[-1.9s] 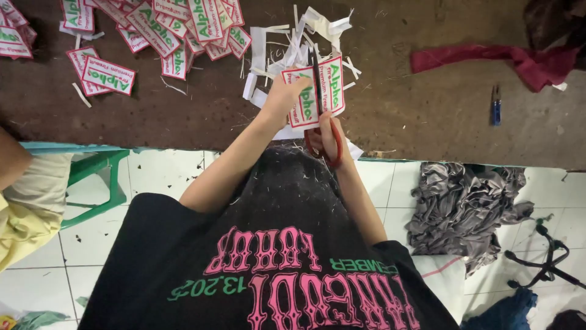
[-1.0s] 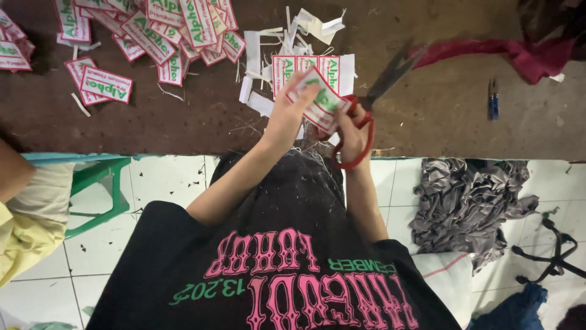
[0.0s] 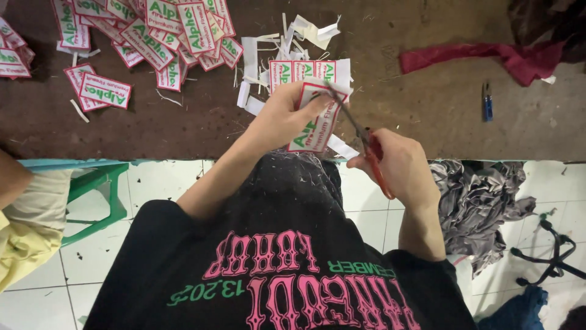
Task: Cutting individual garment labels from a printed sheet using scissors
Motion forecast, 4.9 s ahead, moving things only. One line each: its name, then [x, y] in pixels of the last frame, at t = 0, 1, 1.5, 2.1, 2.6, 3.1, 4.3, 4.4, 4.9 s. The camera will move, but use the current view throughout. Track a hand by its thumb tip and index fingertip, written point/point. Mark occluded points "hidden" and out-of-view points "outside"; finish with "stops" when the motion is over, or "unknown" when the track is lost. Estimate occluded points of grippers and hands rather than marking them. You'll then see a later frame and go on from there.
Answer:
red-handled scissors: [366, 142] [383, 141] [381, 142] [378, 141] [376, 144] [376, 142] [364, 141] [362, 141] [358, 142]
red-bordered Alpha label: [315, 117] [317, 118] [313, 121] [312, 122] [311, 123] [307, 126] [314, 142] [314, 142] [309, 148]
left hand: [330, 102]/[335, 103] [333, 130]/[341, 121] [329, 130]/[340, 122] [329, 131]/[338, 125] [328, 132]/[338, 126] [313, 122]/[325, 114] [316, 130]/[322, 125] [314, 130]/[321, 127] [323, 138]/[335, 128]
right hand: [349, 160]/[372, 149] [359, 170]/[401, 136] [361, 180]/[399, 149] [360, 187]/[397, 152] [363, 192]/[393, 155] [357, 178]/[398, 152] [347, 183]/[383, 150] [347, 185]/[382, 151] [342, 181]/[378, 152]

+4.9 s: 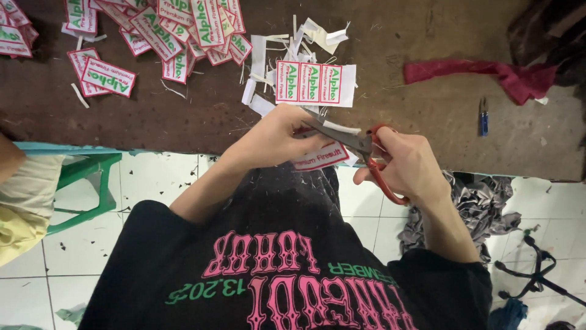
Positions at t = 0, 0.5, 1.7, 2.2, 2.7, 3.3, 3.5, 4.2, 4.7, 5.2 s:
red-handled scissors: [364, 145] [363, 147] [364, 139] [370, 148] [386, 150] [383, 148] [383, 148] [373, 146] [367, 143] [364, 139]
red-bordered Alpha label: [320, 147] [319, 151] [337, 129] [311, 81] [314, 80] [310, 82] [309, 82] [308, 88] [306, 90] [310, 92]
left hand: [335, 138]/[347, 129] [334, 136]/[344, 134] [347, 140]/[351, 127] [339, 98]/[335, 76] [336, 102]/[334, 81] [338, 105]/[336, 89] [337, 105]/[335, 89] [339, 106]/[338, 103] [335, 108]/[336, 104] [340, 117]/[341, 103]
right hand: [346, 183]/[383, 156] [347, 192]/[378, 158] [324, 140]/[333, 143] [352, 165]/[380, 147] [361, 175]/[401, 150] [359, 176]/[393, 157] [357, 178]/[393, 160] [350, 180]/[386, 162] [344, 177]/[378, 158] [344, 176]/[374, 157]

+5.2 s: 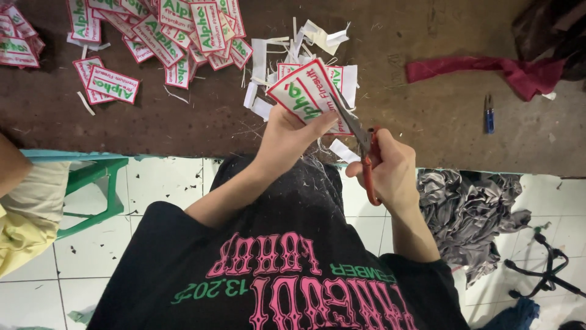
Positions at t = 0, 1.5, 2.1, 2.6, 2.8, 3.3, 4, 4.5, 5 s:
red-handled scissors: [364, 140] [358, 142] [356, 143] [355, 143] [355, 140] [358, 140] [390, 125] [386, 125] [348, 127]
red-bordered Alpha label: [308, 96] [320, 113] [322, 117] [322, 126] [323, 127] [327, 123] [320, 103] [331, 112] [277, 85]
left hand: [338, 120]/[338, 106] [329, 107]/[329, 95] [328, 109]/[327, 104] [335, 117]/[332, 113] [334, 118]/[330, 115] [332, 104]/[332, 96] [303, 80]/[315, 63] [272, 78]/[312, 57] [273, 86]/[271, 74]
right hand: [344, 178]/[375, 158] [338, 173]/[369, 158] [337, 178]/[363, 152] [338, 176]/[365, 155] [337, 179]/[364, 157] [338, 179]/[366, 157] [369, 134]/[351, 141] [351, 137]/[346, 147] [328, 135]/[324, 156]

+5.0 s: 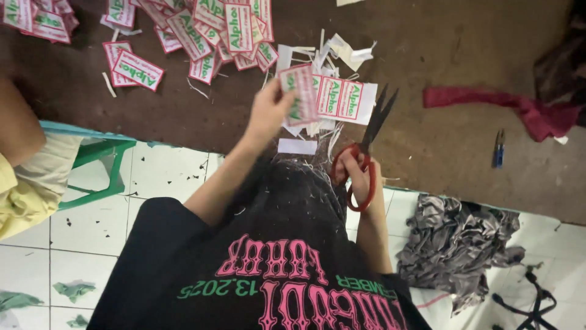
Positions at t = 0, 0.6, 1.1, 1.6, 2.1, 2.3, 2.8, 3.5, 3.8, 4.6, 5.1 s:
red-handled scissors: [364, 147] [363, 144] [397, 156] [404, 145] [437, 157] [432, 160] [433, 171] [417, 161] [412, 155] [377, 152] [379, 161]
red-bordered Alpha label: [299, 94] [308, 79] [365, 117] [379, 111] [381, 139] [386, 146] [393, 154] [369, 151] [365, 140] [253, 27] [253, 27]
left hand: [296, 95]/[295, 83] [300, 83]/[311, 62] [370, 101]/[365, 95] [378, 99]/[383, 91] [391, 111]/[399, 114] [395, 126]/[406, 127] [400, 137]/[414, 138] [381, 133]/[402, 129] [377, 123]/[394, 120] [312, 100]/[297, 96] [316, 107]/[294, 97]
right hand: [343, 152]/[336, 171] [359, 152]/[351, 155] [399, 193]/[399, 167] [389, 170]/[403, 121] [408, 204]/[449, 132] [400, 211]/[446, 134] [400, 218]/[439, 152] [391, 209]/[418, 143] [391, 202]/[410, 142] [393, 152]/[360, 153] [390, 163]/[360, 174]

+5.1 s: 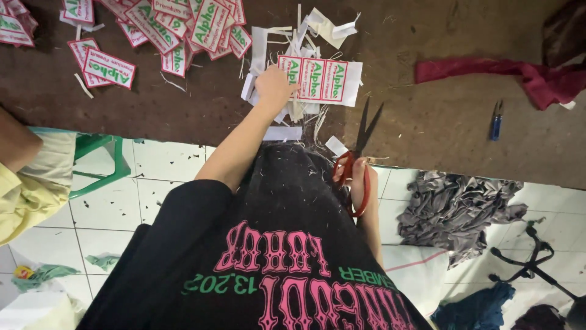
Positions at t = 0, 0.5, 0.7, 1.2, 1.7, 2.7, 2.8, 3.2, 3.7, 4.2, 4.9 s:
red-handled scissors: [357, 153] [355, 153] [355, 154] [343, 157] [353, 151] stops
strip of Alpha labels: [319, 80] [328, 79] [323, 66] [324, 46] [377, 61] [376, 68] [378, 70] [378, 77] [369, 94] [386, 107] [386, 100]
red-bordered Alpha label: hidden hidden hidden hidden hidden hidden hidden hidden [330, 89] [333, 103] [329, 116]
left hand: [299, 88]/[276, 79] [311, 68]/[309, 74] [316, 64]/[313, 73] [329, 66]/[331, 55] [346, 80]/[359, 68] [339, 87]/[357, 84] [339, 89]/[356, 89] [341, 96]/[361, 94] [352, 94]/[359, 82] [359, 108]/[364, 97] [347, 89]/[337, 87]
right hand: [367, 157]/[340, 165] [366, 156]/[336, 162] [359, 161]/[335, 163] [348, 164]/[330, 166] [369, 166]/[335, 165] [362, 172]/[329, 163] [364, 172]/[331, 166] [365, 172]/[330, 165] [362, 181]/[332, 171] [363, 187]/[331, 170] [356, 183]/[329, 166]

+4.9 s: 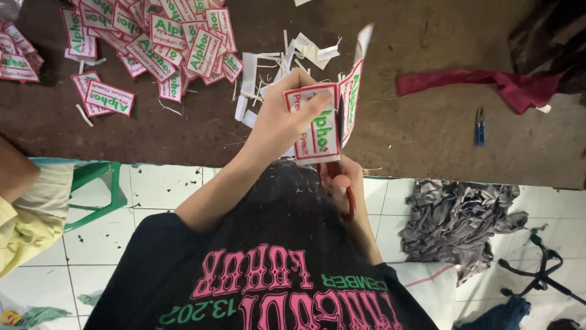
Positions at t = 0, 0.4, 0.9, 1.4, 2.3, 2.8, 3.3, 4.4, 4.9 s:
red-handled scissors: [339, 154] [338, 155] [340, 154] [342, 153] [344, 147] [357, 150] [365, 158] [377, 164] [376, 167]
strip of Alpha labels: [353, 94] [355, 103] [362, 112] [367, 116] [329, 119] stops
red-bordered Alpha label: [313, 124] [314, 129] [317, 135] [318, 138] [305, 138] [326, 138] [308, 129] [314, 143] [310, 144]
left hand: [327, 97]/[319, 98] [329, 99]/[317, 103] [333, 109]/[323, 111] [336, 115]/[326, 115] [323, 109]/[318, 108] [284, 69]/[277, 43] [316, 116]/[331, 106] [317, 150]/[337, 143] [314, 149]/[332, 146]
right hand: [344, 185]/[320, 175] [344, 181]/[321, 176] [347, 176]/[322, 172] [347, 169]/[320, 166] [322, 155]/[317, 168] [330, 155]/[324, 146] [347, 172]/[346, 155] [359, 211]/[393, 169] [354, 212]/[393, 172]

